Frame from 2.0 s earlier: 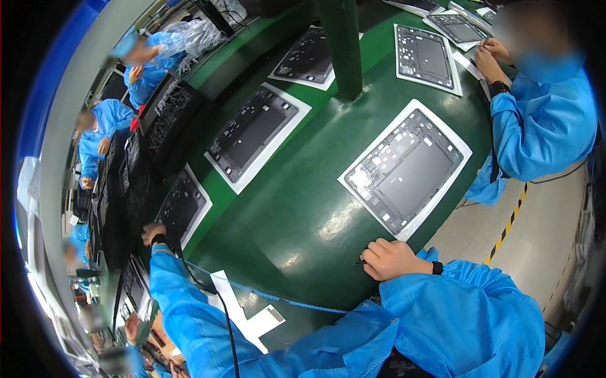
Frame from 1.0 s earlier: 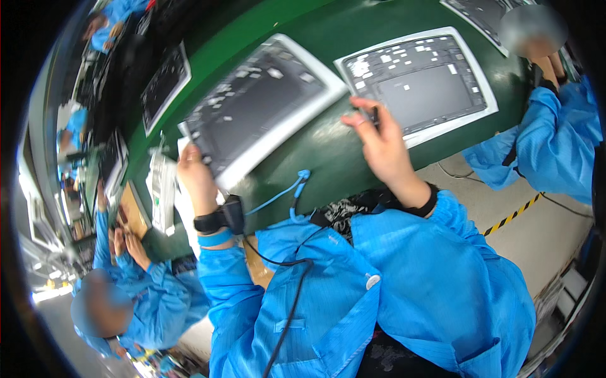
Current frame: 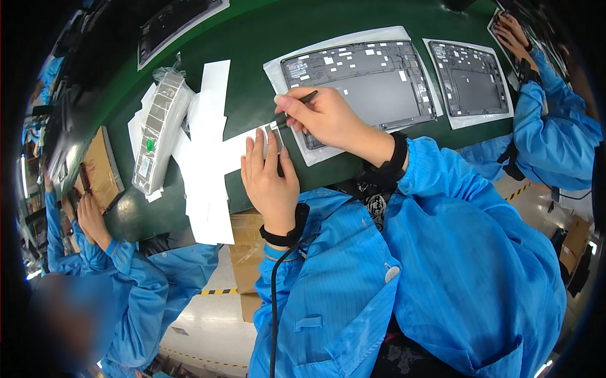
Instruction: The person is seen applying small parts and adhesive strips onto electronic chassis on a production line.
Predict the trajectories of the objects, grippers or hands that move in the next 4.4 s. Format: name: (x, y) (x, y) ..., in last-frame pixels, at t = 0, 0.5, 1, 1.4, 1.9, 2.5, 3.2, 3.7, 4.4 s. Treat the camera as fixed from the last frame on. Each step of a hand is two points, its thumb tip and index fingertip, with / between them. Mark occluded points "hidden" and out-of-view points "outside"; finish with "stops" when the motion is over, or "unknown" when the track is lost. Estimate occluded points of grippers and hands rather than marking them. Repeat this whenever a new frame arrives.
black tweezers: (297, 104) (294, 111) (296, 113) (342, 114) (338, 114) (335, 109) (307, 120) stops
left hand: (281, 152)/(271, 134) (283, 154)/(278, 136) (284, 153)/(279, 135) (287, 148)/(277, 135) (293, 147)/(284, 135) (314, 141)/(302, 125) (303, 160)/(288, 141) stops
right hand: (280, 108)/(283, 114) (286, 109)/(289, 114) (289, 105)/(283, 102) (338, 107)/(328, 103) (333, 110)/(327, 110) (329, 103)/(325, 104) (298, 120)/(303, 120) (299, 118)/(305, 120) (298, 121)/(300, 118)

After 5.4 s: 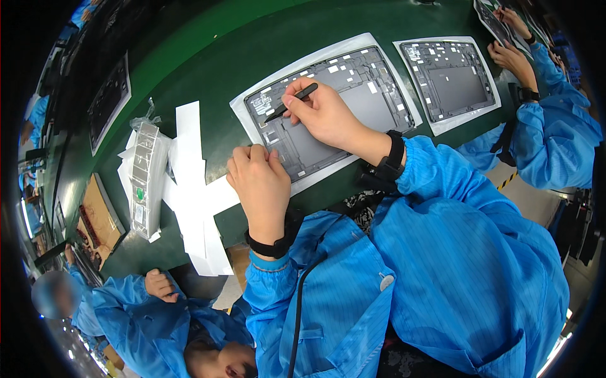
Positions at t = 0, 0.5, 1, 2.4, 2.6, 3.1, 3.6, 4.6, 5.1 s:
dark tablet chassis on white sheet: (328, 112) (328, 112) (328, 112) (328, 112) (328, 112) (328, 112) (328, 112) (323, 108) (264, 67)
black tweezers: (291, 102) (290, 102) (300, 86) (304, 129) (407, 87) (421, 101) (423, 101) (417, 93) (394, 113)
left hand: (271, 153)/(266, 156) (272, 149)/(263, 152) (276, 140)/(259, 126) (263, 193)/(248, 176) (262, 192)/(251, 179) (386, 130)/(380, 124) (385, 131)/(378, 125) (291, 112)/(267, 113) (174, 63)/(173, 77)
right hand: (285, 99)/(286, 102) (283, 99)/(286, 101) (295, 81)/(296, 84) (298, 127)/(293, 106) (411, 82)/(416, 62) (419, 98)/(421, 82) (419, 99)/(422, 84) (416, 98)/(417, 96) (397, 117)/(399, 106)

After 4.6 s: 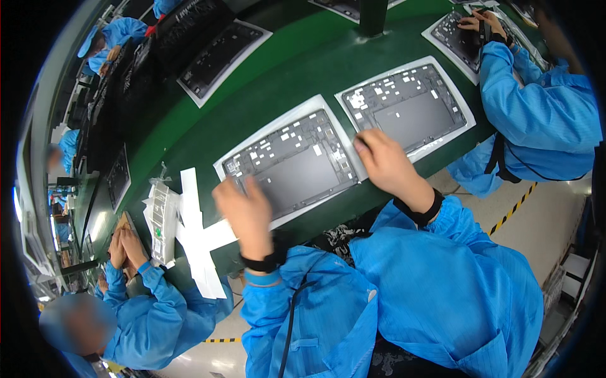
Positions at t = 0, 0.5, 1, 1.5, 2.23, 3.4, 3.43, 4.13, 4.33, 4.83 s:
dark tablet chassis on white sheet: (289, 165) (236, 138) (148, 142) (138, 155) stops
dark tablet chassis on white sheet: (222, 60) (222, 60) (222, 60) (203, 66) (250, 127) (273, 167) stops
black tweezers: (360, 140) (347, 161) (353, 176) (352, 179) (341, 171) (252, 213) (250, 214) (251, 212) (254, 213) (263, 189)
left hand: (252, 177)/(237, 178) (166, 149)/(169, 156) (116, 169)/(115, 171) (180, 103)/(180, 106) (180, 166)/(186, 162) (246, 235)/(233, 224) stops
right hand: (358, 145)/(362, 142) (351, 164)/(351, 154) (355, 174)/(350, 156) (358, 174)/(351, 158) (348, 174)/(345, 155) (237, 217)/(246, 220) (238, 217)/(247, 220) (239, 216)/(246, 218) (243, 216)/(249, 217) (252, 187)/(255, 187)

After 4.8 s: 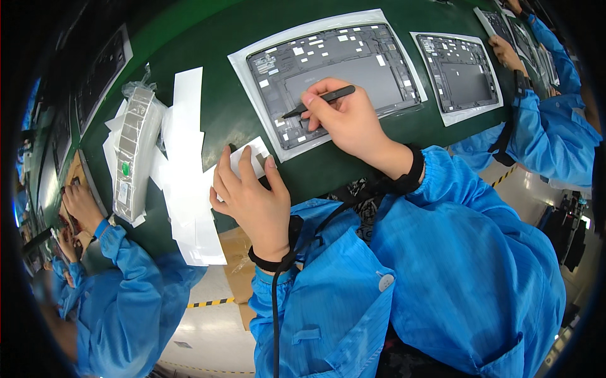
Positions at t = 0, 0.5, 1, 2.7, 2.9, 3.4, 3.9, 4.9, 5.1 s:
black tweezers: (318, 103) (314, 106) (321, 102) (293, 120) (288, 131) (284, 131) (307, 64) (293, 67) (310, 54)
left hand: (267, 161)/(248, 149) (288, 147)/(267, 136) (303, 141)/(280, 123) (260, 168)/(230, 151) (264, 166)/(233, 148) unknown
right hand: (305, 97)/(303, 99) (300, 106)/(299, 108) (309, 98)/(310, 105) (284, 119)/(283, 119) (280, 137)/(283, 137) (277, 137)/(271, 135) (300, 62)/(293, 63) (285, 66)/(284, 69) (302, 52)/(298, 58)

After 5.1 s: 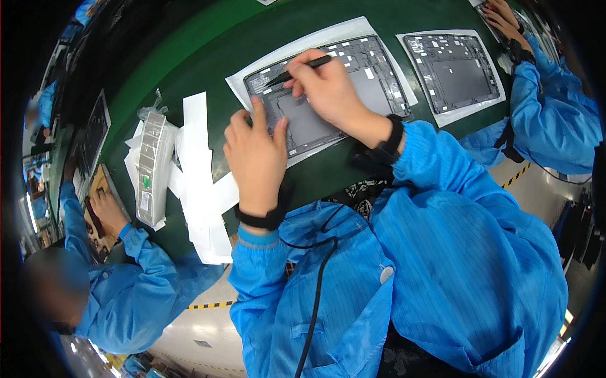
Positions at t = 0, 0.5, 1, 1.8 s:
black tweezers: (298, 71) (292, 145) (291, 149) (292, 151)
left hand: (271, 123)/(252, 103) (269, 182)/(256, 164) (273, 176)/(257, 163) (273, 176)/(257, 163)
right hand: (291, 70)/(288, 75) (285, 152)/(287, 151) stops

